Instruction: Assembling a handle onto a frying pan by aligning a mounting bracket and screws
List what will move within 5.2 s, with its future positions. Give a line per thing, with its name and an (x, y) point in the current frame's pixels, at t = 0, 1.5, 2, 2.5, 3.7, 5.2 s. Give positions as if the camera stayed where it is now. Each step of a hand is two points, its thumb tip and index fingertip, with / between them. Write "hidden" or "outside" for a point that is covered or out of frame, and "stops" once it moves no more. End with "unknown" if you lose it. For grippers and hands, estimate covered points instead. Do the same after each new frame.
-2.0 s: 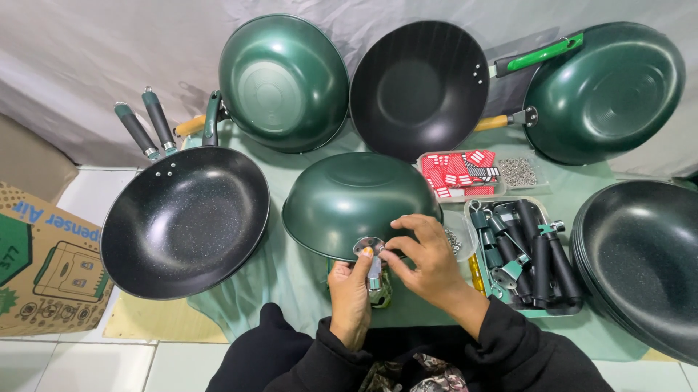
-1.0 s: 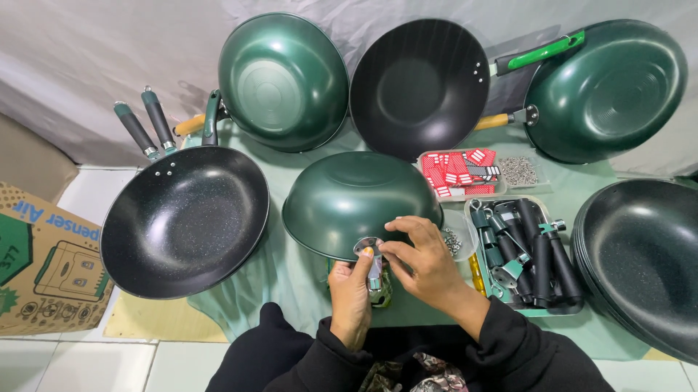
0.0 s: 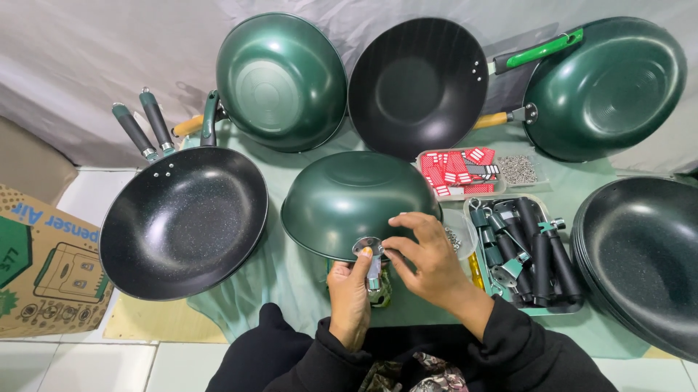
right hand: (389, 250)/(387, 245) (389, 251)/(384, 245) (386, 252)/(384, 248) (386, 249)/(392, 248) (383, 253)/(386, 251) (398, 238)/(398, 235)

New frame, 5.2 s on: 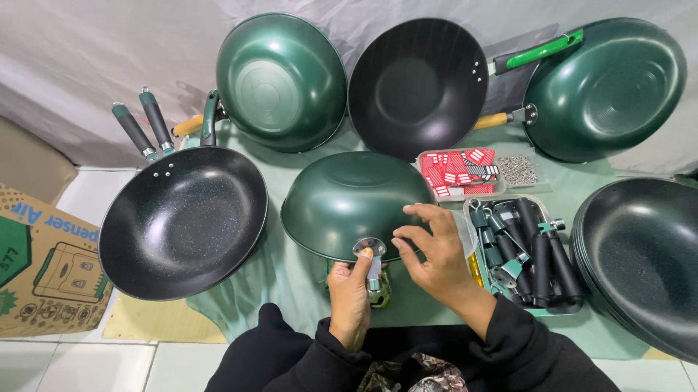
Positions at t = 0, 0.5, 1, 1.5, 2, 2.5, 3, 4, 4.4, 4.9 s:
right hand: (397, 238)/(397, 235) (386, 254)/(383, 249) (386, 252)/(384, 250) (383, 253)/(387, 250) (393, 245)/(393, 239) (391, 251)/(386, 250) (391, 244)/(397, 243) (383, 252)/(389, 251) (397, 239)/(399, 239) (386, 253)/(384, 248)

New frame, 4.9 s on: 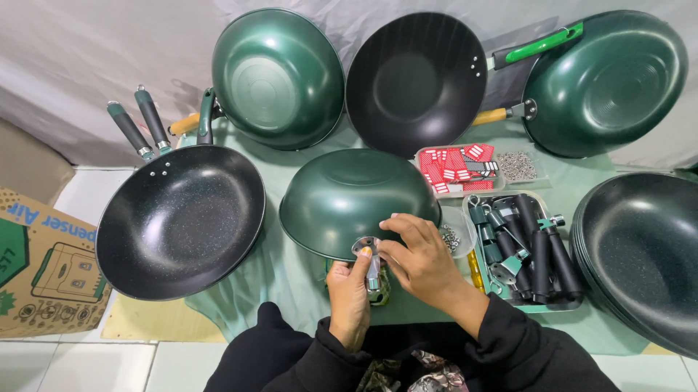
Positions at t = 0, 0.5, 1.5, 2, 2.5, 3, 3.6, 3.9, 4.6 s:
left hand: (366, 250)/(365, 256) (365, 249)/(364, 257) (365, 249)/(365, 253) (365, 249)/(367, 253) (364, 250)/(362, 259) (363, 251)/(363, 257) (365, 249)/(367, 252) (365, 249)/(366, 246) (360, 248)/(363, 242)
right hand: (383, 251)/(382, 246) (382, 248)/(381, 244) (382, 249)/(387, 248) (385, 251)/(385, 247) (383, 249)/(382, 247) (388, 250)/(384, 250) (382, 249)/(387, 249) (467, 195)/(464, 188) (444, 224)/(446, 226)

